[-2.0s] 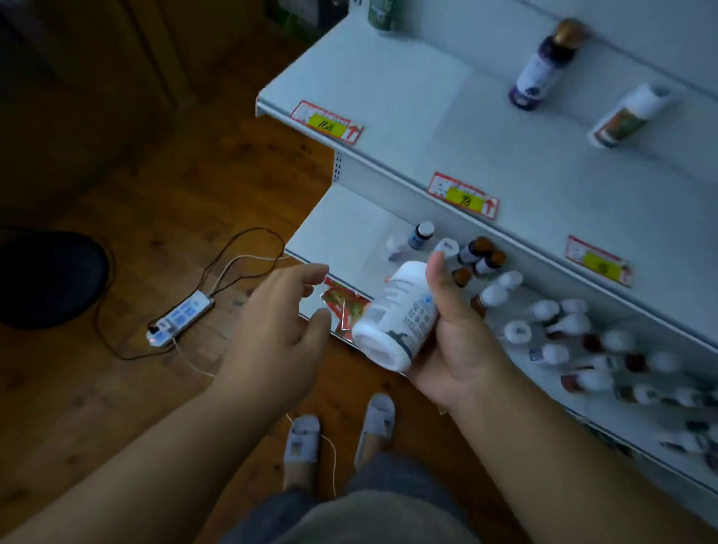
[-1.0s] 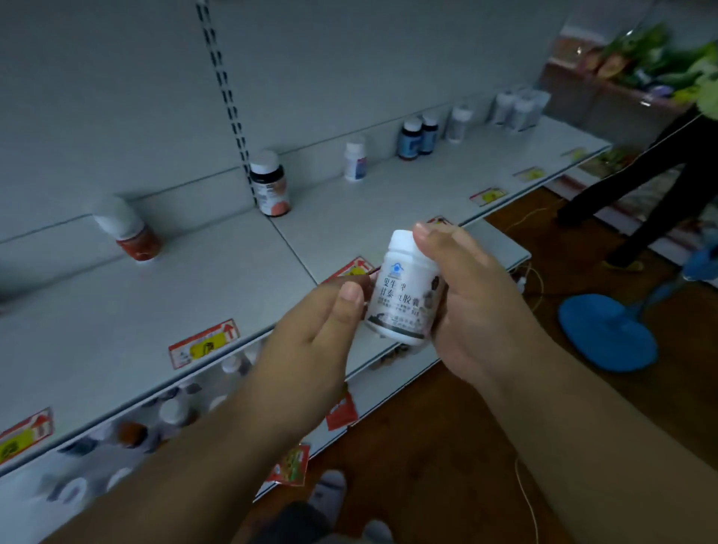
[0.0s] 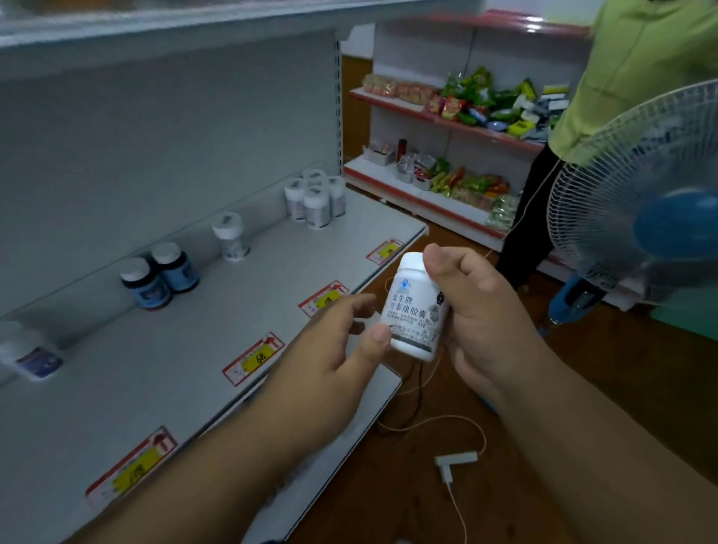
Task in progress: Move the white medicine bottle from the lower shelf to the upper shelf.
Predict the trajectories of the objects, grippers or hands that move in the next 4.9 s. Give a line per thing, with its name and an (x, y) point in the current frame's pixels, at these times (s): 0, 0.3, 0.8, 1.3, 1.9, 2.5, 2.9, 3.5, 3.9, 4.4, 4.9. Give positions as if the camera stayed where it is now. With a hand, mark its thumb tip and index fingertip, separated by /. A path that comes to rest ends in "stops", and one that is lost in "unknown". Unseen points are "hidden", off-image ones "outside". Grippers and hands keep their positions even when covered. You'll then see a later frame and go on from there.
white medicine bottle with dark-banded label: (415, 306) (380, 243) (357, 200) (332, 213) (329, 219) stops
left hand: (379, 321)/(379, 287) (340, 247)/(341, 244) (330, 234)/(310, 230) (342, 233)/(304, 217) (338, 234)/(292, 219) outside unknown
right hand: (429, 250)/(416, 257) (392, 201)/(380, 212) (344, 187)/(353, 179) (332, 220)/(328, 201) (322, 215)/(317, 190) outside outside unknown

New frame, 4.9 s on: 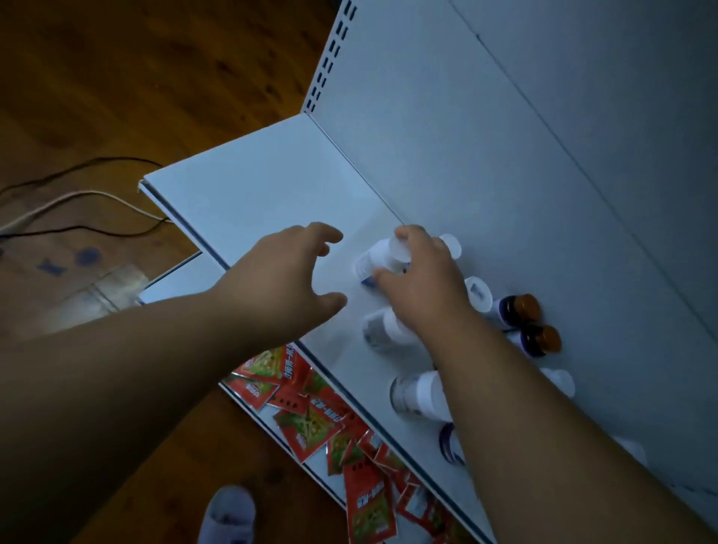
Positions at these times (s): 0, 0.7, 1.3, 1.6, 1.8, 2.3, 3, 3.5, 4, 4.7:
white medicine bottle with purple-blue label: (380, 260) hidden hidden hidden hidden hidden hidden outside outside hidden

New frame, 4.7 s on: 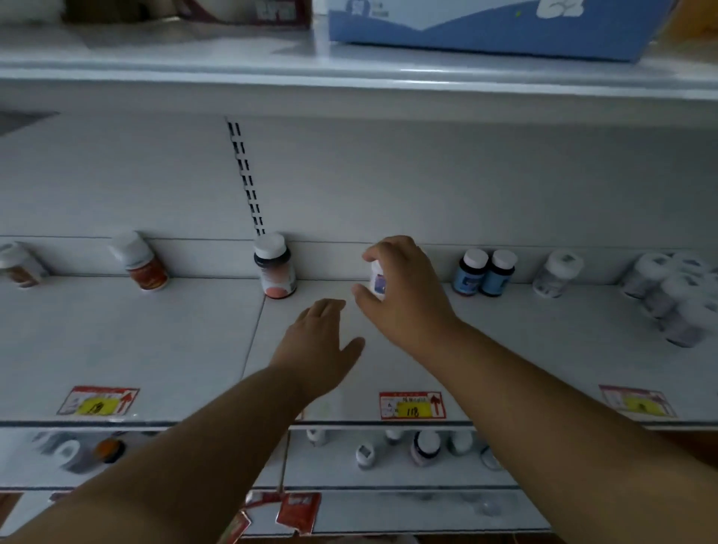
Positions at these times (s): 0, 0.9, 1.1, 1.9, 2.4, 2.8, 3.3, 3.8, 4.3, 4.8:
white medicine bottle with gold-banded label: (44, 442) (44, 442) (44, 442) (44, 442) outside outside outside outside (498, 532) outside
left hand: (357, 337)/(336, 296) outside outside outside outside outside outside outside (366, 519)/(425, 470) outside/(677, 393)
right hand: (347, 291)/(358, 263) outside outside (22, 450)/(26, 424) outside outside outside outside (538, 449)/(535, 460) outside

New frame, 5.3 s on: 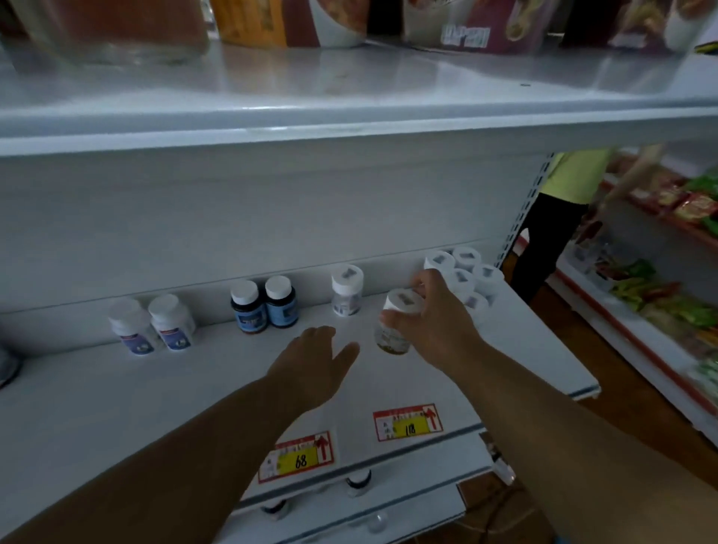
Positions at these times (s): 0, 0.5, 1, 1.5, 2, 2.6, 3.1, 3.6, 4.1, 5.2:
white medicine bottle with gold-banded label: (398, 321) (376, 284) (377, 282) stops
left hand: (357, 340)/(334, 325) (362, 325)/(330, 309) (360, 326)/(327, 305) (305, 372)/(270, 337) outside unknown
right hand: (380, 310)/(407, 281) (377, 297)/(382, 267) (379, 293)/(385, 267) (302, 343)/(308, 302) unknown

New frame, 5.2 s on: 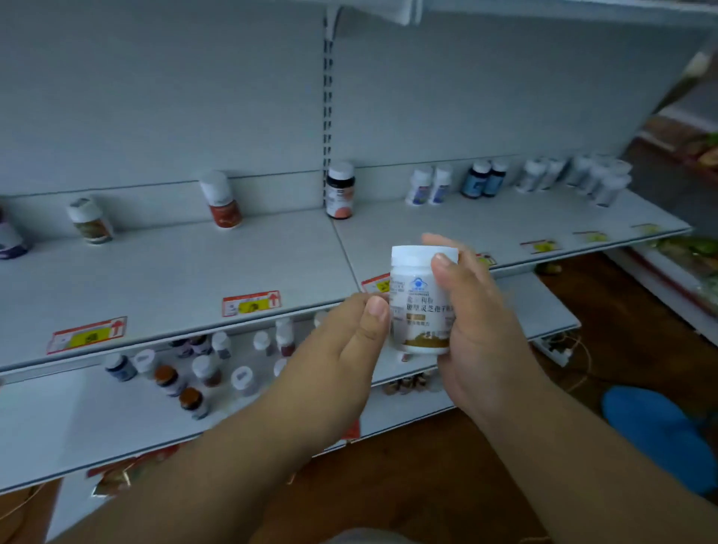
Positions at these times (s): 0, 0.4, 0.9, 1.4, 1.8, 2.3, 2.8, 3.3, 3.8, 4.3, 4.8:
white medicine bottle with gold-banded label: (423, 299) (551, 250) (656, 206) (661, 173) (595, 177) (549, 182) stops
left hand: (372, 290)/(410, 306) (553, 239)/(546, 257) (661, 186)/(645, 205) (686, 156)/(650, 168) (602, 202)/(556, 184) (553, 200)/(521, 180) (551, 203)/(520, 184) (540, 214)/(515, 193) (395, 346)/(343, 327) (117, 454)/(34, 454) outside
right hand: (423, 264)/(412, 246) (585, 208)/(567, 213) (694, 167)/(680, 171) (677, 148)/(680, 143) (603, 165)/(606, 157) (564, 181)/(560, 173) (561, 181)/(561, 175) (555, 180)/(552, 168) (381, 313)/(361, 284) (98, 423)/(60, 406) outside

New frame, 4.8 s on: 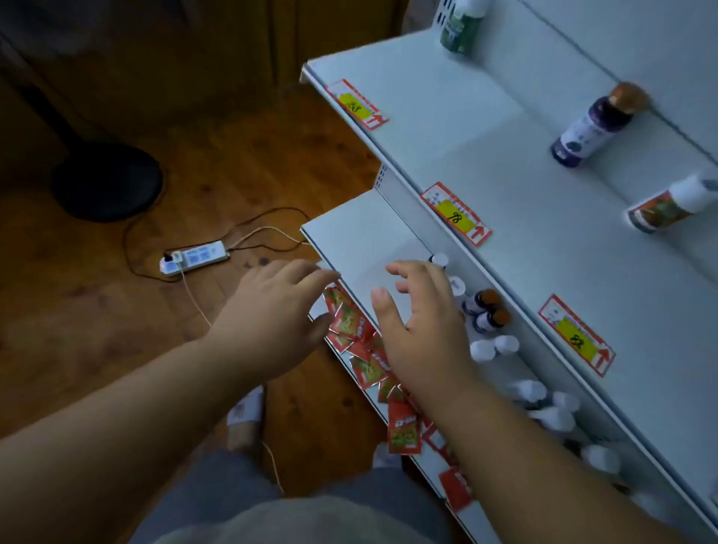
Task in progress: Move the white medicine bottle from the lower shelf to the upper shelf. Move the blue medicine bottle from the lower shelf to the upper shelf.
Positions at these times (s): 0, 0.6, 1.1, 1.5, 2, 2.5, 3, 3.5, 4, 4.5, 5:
dark medicine bottle with blue label and white cap: (438, 261) (438, 261) (428, 265) (375, 287) (413, 372) outside hidden hidden outside outside outside
left hand: (331, 315)/(336, 269) (374, 290)/(380, 266) (389, 285)/(391, 262) (341, 270)/(339, 262) (333, 334)/(380, 317) unknown
right hand: (378, 288)/(385, 264) (408, 269)/(423, 261) (420, 269)/(431, 257) (369, 284)/(382, 277) (425, 335)/(430, 336) unknown

